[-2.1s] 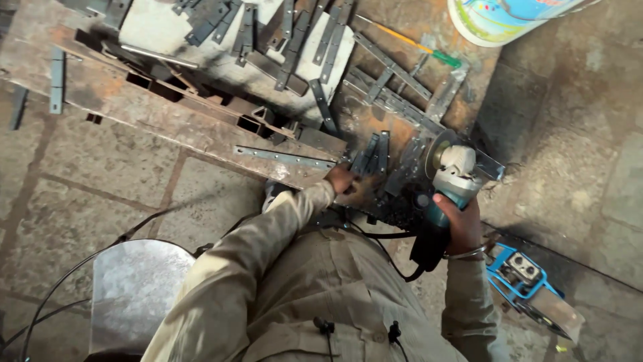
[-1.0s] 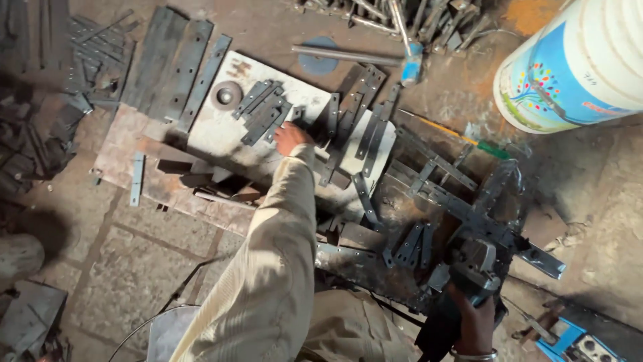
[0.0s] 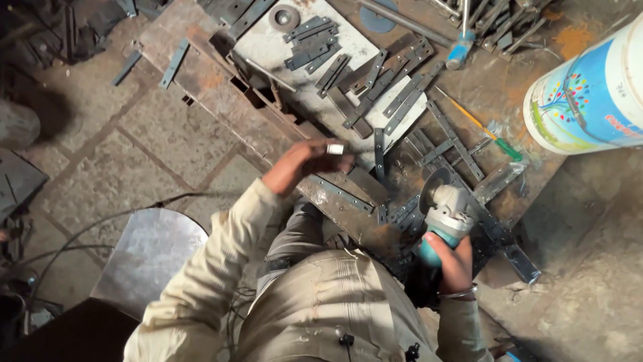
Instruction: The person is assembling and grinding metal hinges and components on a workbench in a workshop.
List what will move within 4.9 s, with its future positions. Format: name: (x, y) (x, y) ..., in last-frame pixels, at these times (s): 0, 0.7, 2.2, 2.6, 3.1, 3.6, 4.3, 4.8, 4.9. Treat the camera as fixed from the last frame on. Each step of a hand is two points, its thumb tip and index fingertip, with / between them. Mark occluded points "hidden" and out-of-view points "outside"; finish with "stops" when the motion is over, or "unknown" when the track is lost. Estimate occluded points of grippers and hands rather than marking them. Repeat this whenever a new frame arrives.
angle grinder: (442, 231) (389, 209) (372, 190) (373, 203) (379, 212) (375, 197) (393, 217) (369, 178) (372, 184)
narrow metal hinge: (337, 153) (323, 150) (331, 152) (332, 152) (331, 155) (329, 159) (331, 153) (325, 153) (326, 151)
left hand: (315, 148)/(346, 144) (307, 156)/(304, 151) (314, 152)/(310, 157) (312, 152)/(310, 157) (312, 154)/(309, 164) (315, 156)/(312, 166) (318, 155)/(312, 183) (308, 148)/(318, 177) (309, 149)/(318, 177)
right hand: (430, 236)/(436, 222) (372, 220)/(391, 192) (354, 203)/(385, 180) (356, 219)/(391, 196) (370, 222)/(372, 205) (367, 207)/(369, 191) (381, 228)/(386, 206) (354, 190)/(384, 161) (356, 197)/(386, 167)

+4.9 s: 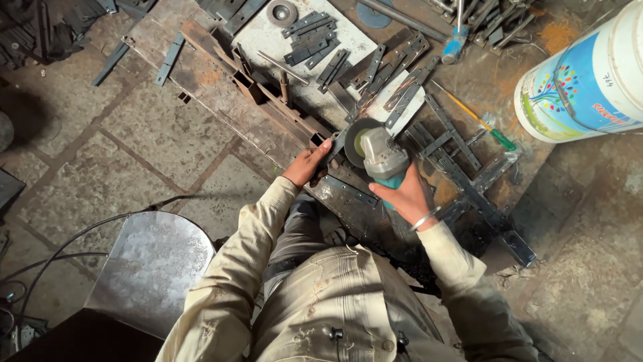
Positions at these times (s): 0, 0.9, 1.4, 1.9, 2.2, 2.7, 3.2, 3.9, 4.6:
angle grinder: (388, 173) (499, 267) (494, 245) (489, 242) (491, 234) (449, 224) (406, 206) (384, 185) (393, 193)
narrow metal hinge: (336, 144) (415, 198) (412, 203) (412, 203) (412, 203) (412, 203) hidden hidden hidden
narrow metal hinge: (330, 66) (330, 66) (340, 70) (351, 73) (358, 58) (387, 40) (330, 139) (336, 145) (340, 144)
left hand: (325, 141)/(333, 170) (419, 212)/(412, 198) (422, 30)/(417, 29) (352, 72)/(348, 71) (366, 57)/(361, 58) (368, 49)/(377, 52) (317, 147)/(314, 149) (322, 147)/(320, 145) (326, 143)/(316, 153)
right hand: (373, 186)/(400, 156) (491, 263)/(500, 253) (484, 237)/(493, 227) (479, 236)/(488, 229) (481, 228)/(493, 219) (438, 223)/(449, 208) (392, 216)/(404, 190) (367, 200)/(401, 173) (375, 204)/(399, 179)

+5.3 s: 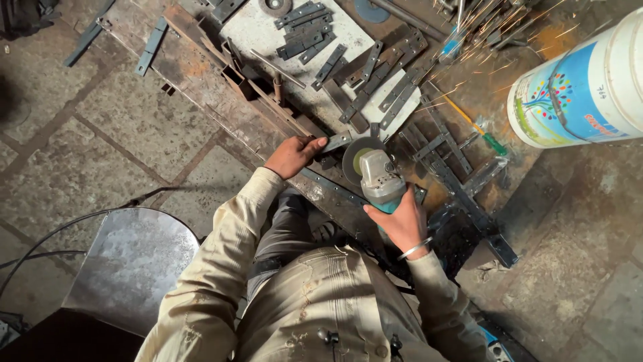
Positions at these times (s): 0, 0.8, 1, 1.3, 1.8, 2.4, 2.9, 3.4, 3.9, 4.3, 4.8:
angle grinder: (384, 193) (389, 194) (389, 190) (388, 189) (397, 194) (406, 206) (479, 264) (483, 253) (477, 259) (464, 239) (412, 220)
narrow metal hinge: (335, 142) (331, 148) (330, 149) (328, 151) (330, 149) (329, 142) (393, 202) (427, 203) hidden hidden hidden
narrow metal hinge: (329, 66) (329, 66) (329, 66) (329, 66) (329, 66) (329, 66) (329, 66) (329, 66) (350, 66) (374, 27) (342, 146)
left hand: (324, 139)/(316, 154) (322, 147)/(315, 155) (322, 149)/(318, 156) (322, 149)/(318, 156) (322, 147)/(314, 157) (319, 145)/(315, 153) (386, 212)/(378, 211) (441, 59)/(434, 59) (349, 67)/(344, 68) (384, 53)/(371, 44) (334, 156)/(328, 155)
right hand: (367, 206)/(401, 182) (382, 206)/(378, 186) (382, 202)/(379, 189) (383, 202)/(378, 184) (392, 206)/(391, 191) (398, 218)/(395, 194) (476, 261)/(474, 250) (482, 249)/(478, 237) (475, 250)/(476, 242) (463, 233)/(462, 224) (404, 226)/(403, 215)

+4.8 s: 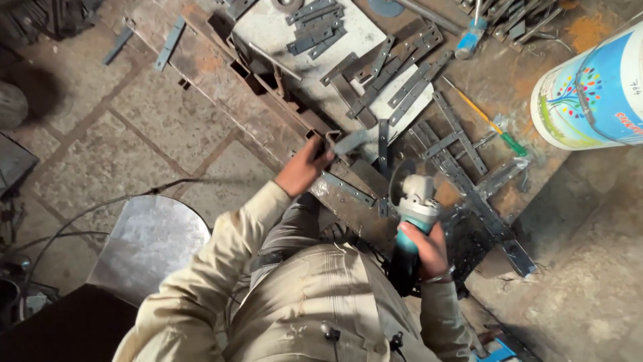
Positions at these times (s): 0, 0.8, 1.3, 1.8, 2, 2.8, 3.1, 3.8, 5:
angle grinder: (415, 221) (389, 199) (393, 221) (392, 223) (390, 208) (393, 223) (401, 216) (391, 209) (479, 264)
narrow metal hinge: (347, 144) (350, 158) (352, 158) (352, 158) (350, 160) (350, 170) (345, 165) (343, 172) (398, 193)
left hand: (335, 154)/(329, 152) (333, 164)/(329, 158) (333, 164)/(328, 162) (333, 162)/(331, 171) (334, 163)/(331, 168) (337, 173)/(329, 172) (332, 169)/(328, 175) (335, 171)/(332, 172) (400, 203)/(394, 195)
right hand: (405, 227)/(406, 216) (370, 208)/(401, 188) (376, 231)/(401, 213) (375, 231)/(392, 208) (372, 218)/(399, 199) (382, 231)/(386, 205) (390, 226)/(393, 204) (380, 220)/(377, 195) (473, 261)/(471, 251)

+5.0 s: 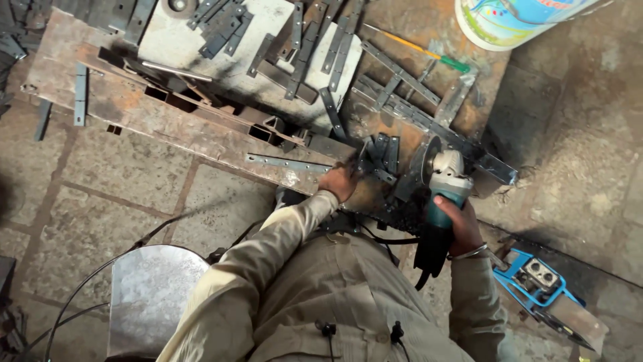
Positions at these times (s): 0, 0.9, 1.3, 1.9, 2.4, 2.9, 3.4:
angle grinder: (445, 199) (445, 189) (447, 184) (396, 187) (354, 189) (342, 178) (365, 201)
narrow metal hinge: (260, 55) (283, 63) (279, 60) (305, 87) (296, 151) (296, 153) (299, 161)
left hand: (360, 171)/(353, 165) (278, 62)/(273, 64) (272, 59)/(271, 60) (312, 87)/(305, 84) (281, 159)/(285, 158) (283, 162)/(282, 163) (295, 172)/(290, 179)
right hand: (439, 199)/(435, 190) (439, 186)/(438, 182) (442, 180)/(442, 175) (389, 191)/(388, 180) (342, 204)/(352, 176) (330, 197)/(354, 163) (353, 217)/(363, 190)

